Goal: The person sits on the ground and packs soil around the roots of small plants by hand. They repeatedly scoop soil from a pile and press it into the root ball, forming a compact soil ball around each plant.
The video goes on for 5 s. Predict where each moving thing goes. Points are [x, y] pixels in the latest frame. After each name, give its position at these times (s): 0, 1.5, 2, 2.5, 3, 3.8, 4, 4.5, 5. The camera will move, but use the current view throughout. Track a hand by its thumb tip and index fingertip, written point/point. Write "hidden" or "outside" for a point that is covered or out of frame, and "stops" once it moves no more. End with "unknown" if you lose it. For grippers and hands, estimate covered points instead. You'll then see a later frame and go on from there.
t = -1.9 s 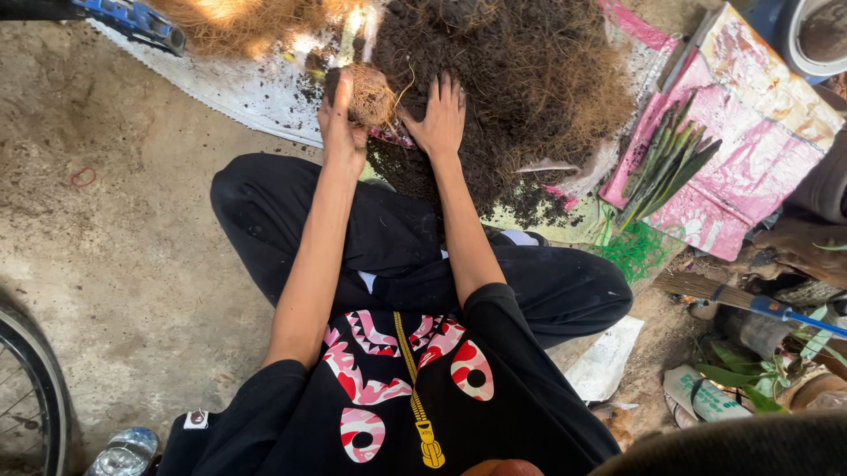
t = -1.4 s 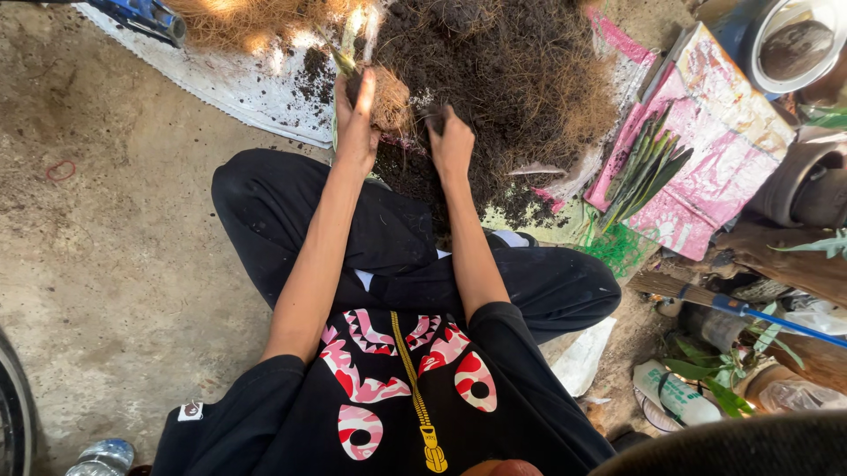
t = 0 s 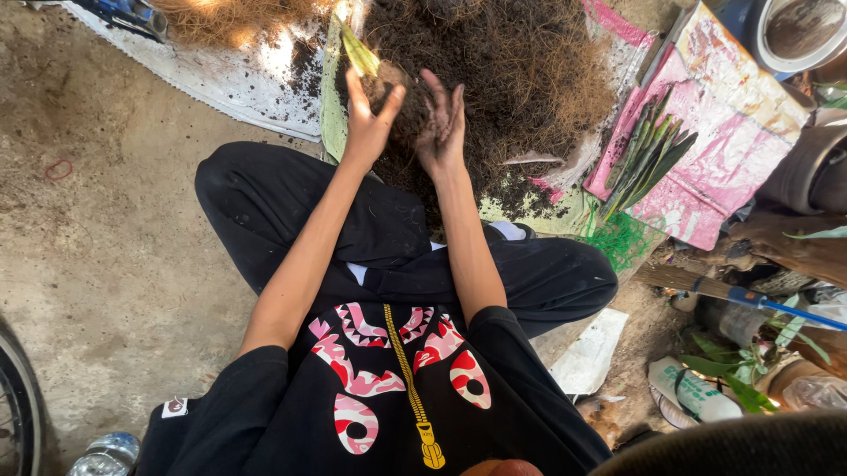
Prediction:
small snake plant with soil root ball: [393, 95] [425, 100] [349, 80] [359, 81] [356, 81] [358, 74] [357, 74] [363, 78] [371, 87]
left hand: [404, 89]/[363, 59] [465, 131]/[426, 74] [376, 80]/[340, 53] [385, 83]/[349, 57] [381, 78]/[343, 57] [388, 77]/[334, 55] [387, 75]/[333, 53] [386, 77]/[333, 59] [374, 78]/[337, 67]
right hand: [462, 92]/[426, 74] [481, 107]/[431, 83] [386, 144]/[437, 92] [391, 88]/[431, 40] [450, 82]/[453, 67] [467, 60]/[470, 63] [451, 84]/[460, 70] [425, 100]/[451, 70] [441, 123]/[443, 115]

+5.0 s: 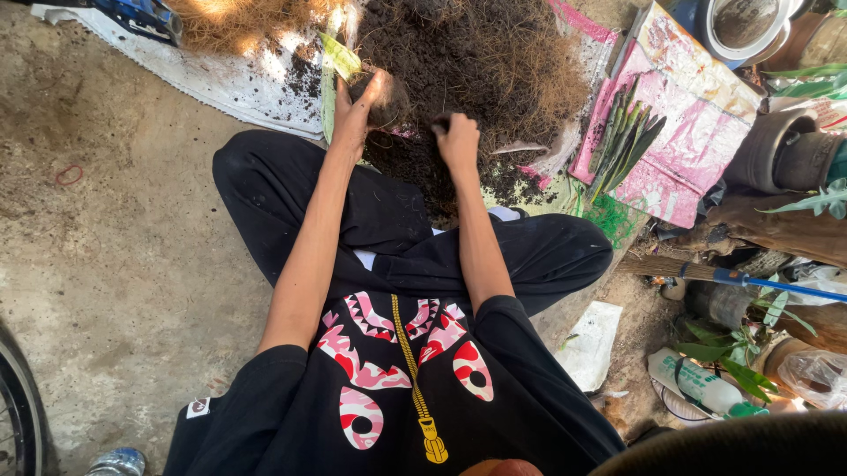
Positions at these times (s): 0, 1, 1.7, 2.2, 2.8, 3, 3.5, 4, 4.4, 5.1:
small snake plant with soil root ball: [373, 91] [397, 92] [429, 106] [436, 96] [370, 83] [371, 93] [375, 100] [367, 96] [365, 100] [380, 96]
left hand: [378, 80]/[341, 77] [391, 84]/[364, 74] [466, 97]/[448, 95] [462, 107]/[444, 72] [387, 74]/[375, 64] [368, 77]/[353, 64] [374, 84]/[368, 78] [367, 80]/[357, 72] [361, 82]/[339, 75] [360, 74]/[354, 73]
right hand: [437, 125]/[439, 119] [448, 104]/[469, 69] [474, 83]/[454, 68] [472, 78]/[433, 78] [408, 107]/[424, 100] [397, 128]/[438, 95] [403, 110]/[411, 72] [430, 71]/[434, 88] [437, 79]/[435, 79] [431, 132]/[431, 116]

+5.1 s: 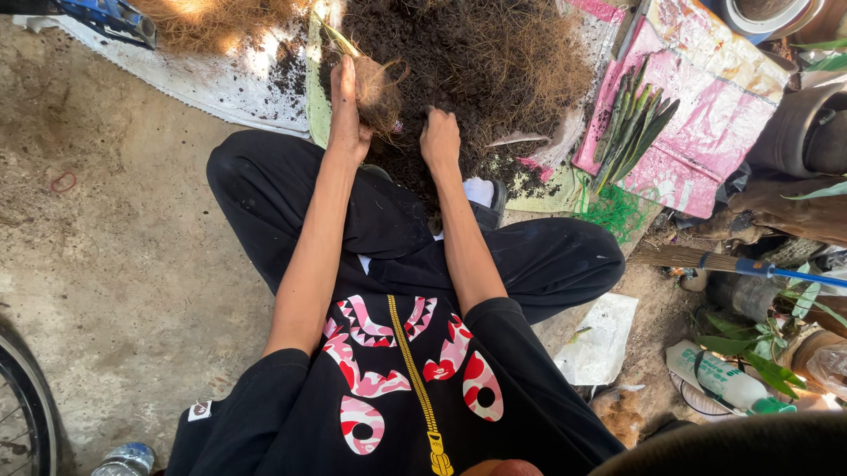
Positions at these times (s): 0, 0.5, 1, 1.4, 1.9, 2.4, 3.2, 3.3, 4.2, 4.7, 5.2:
small snake plant with soil root ball: [372, 89] [378, 95] [386, 107] [387, 108] [388, 99] [411, 112] [428, 116] [429, 115] [350, 87] stops
left hand: [347, 68]/[344, 62] [365, 72]/[348, 70] [383, 81]/[355, 84] [380, 82]/[356, 88] [395, 92]/[353, 87] [428, 115]/[394, 81] [447, 113]/[435, 106] [453, 116]/[439, 98] [363, 75]/[307, 74] [360, 75]/[304, 78] [367, 74]/[319, 78]
right hand: [430, 121]/[430, 105] [437, 136]/[437, 137] [446, 94]/[446, 84] [402, 115]/[407, 89] [427, 107]/[427, 90] [457, 97]/[415, 89] [457, 98]/[439, 87] [457, 100]/[433, 87] [383, 100]/[417, 52] [409, 87]/[412, 78] [422, 68]/[437, 33]

